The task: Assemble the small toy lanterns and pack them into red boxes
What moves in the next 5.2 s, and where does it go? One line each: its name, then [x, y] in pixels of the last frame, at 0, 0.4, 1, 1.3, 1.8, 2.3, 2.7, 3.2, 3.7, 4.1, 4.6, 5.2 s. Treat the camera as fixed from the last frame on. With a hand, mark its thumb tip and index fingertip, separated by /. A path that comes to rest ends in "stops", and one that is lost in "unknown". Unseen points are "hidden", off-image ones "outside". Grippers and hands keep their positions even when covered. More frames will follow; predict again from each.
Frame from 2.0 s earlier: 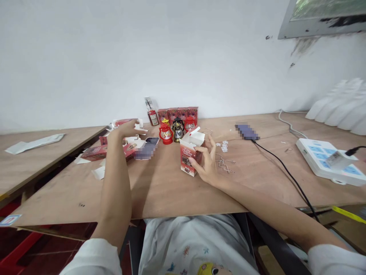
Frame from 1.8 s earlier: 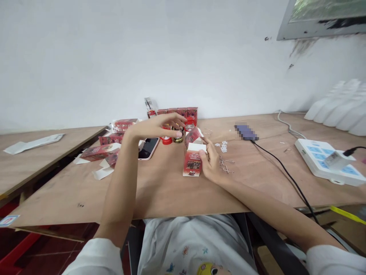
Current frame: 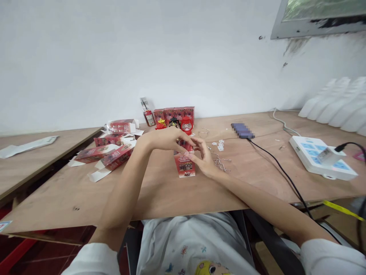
red lantern box: [185, 161] [183, 162] [180, 159] [211, 106] [203, 116] [198, 114] stops
black and gold toy lantern: [174, 125] [174, 125] [174, 125] [174, 125] [174, 125] [174, 125] [174, 125] [166, 133] [203, 105] [207, 133] [202, 144] [199, 143]
left hand: [192, 154]/[196, 149] [190, 148]/[195, 150] [181, 147]/[184, 141] [158, 129]/[162, 122] [136, 134]/[145, 128] [149, 137]/[154, 132] [155, 137]/[158, 134] [168, 145]/[171, 141] [203, 157]/[202, 147] [202, 151]/[203, 151] [194, 152]/[197, 151] [189, 144]/[186, 146]
right hand: [187, 155]/[191, 139] [184, 160]/[189, 139] [189, 168]/[186, 137] [207, 116]/[218, 107] [200, 120]/[212, 113] [195, 122]/[205, 116] [188, 120]/[188, 110] [170, 130]/[169, 132] [197, 113]/[199, 111] [195, 143]/[198, 138] [192, 151]/[196, 143] [193, 151]/[197, 141]

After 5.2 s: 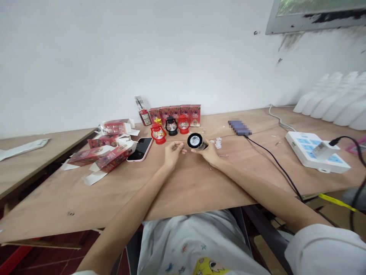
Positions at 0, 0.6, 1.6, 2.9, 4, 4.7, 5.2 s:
black and gold toy lantern: [196, 142] [194, 144] [192, 148] [194, 148] [209, 134] [204, 142] [204, 142]
left hand: [186, 143]/[184, 144] [189, 144]/[190, 144] [189, 146]/[191, 147] [193, 149]/[192, 143] [199, 146]/[197, 148] [199, 140]/[201, 141] [200, 140]/[199, 141]
right hand: [190, 150]/[195, 140] [189, 152]/[192, 143] [189, 156]/[190, 145] [188, 156]/[189, 144] [202, 142]/[207, 134] [199, 150]/[199, 140] [199, 151]/[199, 140]

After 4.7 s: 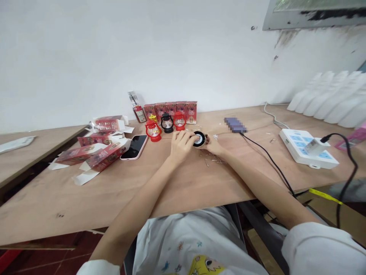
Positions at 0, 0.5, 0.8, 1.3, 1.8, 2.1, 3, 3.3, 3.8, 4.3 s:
black and gold toy lantern: [200, 140] [200, 140] [200, 140] [199, 140] [199, 140] [198, 141] [198, 145] [197, 144] [222, 123] [222, 123]
left hand: [195, 138]/[197, 138] [196, 137]/[195, 139] [198, 139]/[197, 138] [194, 136]/[195, 137] [196, 138]/[196, 139] [196, 137]/[194, 134] [200, 144]/[201, 138] [200, 143]/[200, 136] [211, 146]/[213, 145] [212, 141]/[213, 140]
right hand: [195, 148]/[195, 138] [195, 148]/[195, 138] [195, 149]/[195, 137] [195, 149]/[195, 138] [195, 149]/[195, 139] [195, 150]/[196, 140] [196, 151]/[195, 140] [196, 150]/[195, 140] [216, 129]/[221, 122] [217, 128]/[224, 122]

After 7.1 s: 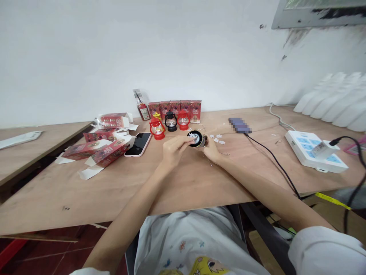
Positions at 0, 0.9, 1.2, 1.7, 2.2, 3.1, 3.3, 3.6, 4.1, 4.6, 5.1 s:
red lantern box: [110, 154] [110, 154] [110, 154] [110, 154] [110, 154] [110, 154] [110, 154] [110, 154] [119, 131] [168, 144] [172, 147]
small white battery cover: [194, 139] [194, 140] [194, 139] [194, 143] [192, 143] [184, 136] [189, 141] hidden hidden hidden hidden
left hand: [193, 143]/[195, 141] [194, 141]/[193, 140] [195, 141]/[193, 142] [198, 144]/[192, 136] [194, 140]/[191, 138] [183, 133]/[183, 133] [191, 137]/[190, 135] [159, 137]/[158, 127] [138, 136]/[125, 123] [177, 153]/[166, 137] [182, 159]/[175, 136]
right hand: [193, 146]/[196, 137] [192, 147]/[195, 138] [193, 147]/[195, 138] [196, 147]/[197, 140] [201, 147]/[198, 139] [197, 141]/[200, 134] [203, 132]/[198, 134] [194, 141]/[202, 127] [191, 143]/[192, 131] [181, 161]/[182, 143] [181, 162]/[183, 155]

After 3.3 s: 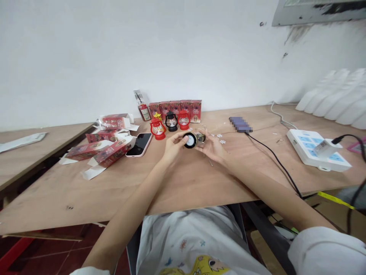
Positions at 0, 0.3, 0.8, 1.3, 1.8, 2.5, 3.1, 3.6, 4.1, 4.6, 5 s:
black and gold toy lantern: [194, 140] [198, 147] [199, 143] [201, 139] stops
red lantern box: [112, 154] [112, 154] [120, 132] [168, 144] [172, 147] [175, 148] [177, 149] [179, 152] [175, 151] stops
left hand: [191, 138]/[190, 135] [159, 137]/[158, 128] [139, 137]/[126, 123] [177, 153]/[166, 137] [182, 159]/[175, 137] [180, 154]/[179, 149] [184, 157]/[183, 157] [184, 157]/[182, 141] [179, 155]/[180, 152] [176, 156]/[176, 153] [178, 159]/[179, 155]
right hand: [203, 132]/[198, 134] [194, 141]/[202, 127] [192, 143]/[192, 131] [181, 160]/[182, 143] [181, 162]/[184, 155] [186, 154]/[181, 149] [185, 156]/[184, 143] [189, 150]/[189, 142] [189, 148]/[185, 149] [181, 157]/[184, 153] [179, 160]/[185, 149]

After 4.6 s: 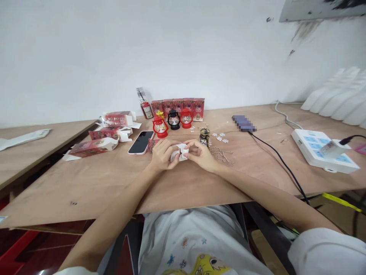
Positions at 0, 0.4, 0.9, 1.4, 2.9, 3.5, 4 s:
left hand: [178, 154]/[179, 151] [181, 157]/[182, 153] [183, 161]/[184, 153] [183, 161]/[183, 152] [178, 154]/[184, 152] [180, 157]/[185, 154] [181, 158]/[185, 152]
right hand: [184, 155]/[187, 151] [182, 158]/[187, 148] [181, 158]/[186, 148] [183, 156]/[187, 146] [183, 155]/[188, 156] [181, 158]/[189, 158] [182, 158]/[188, 148]

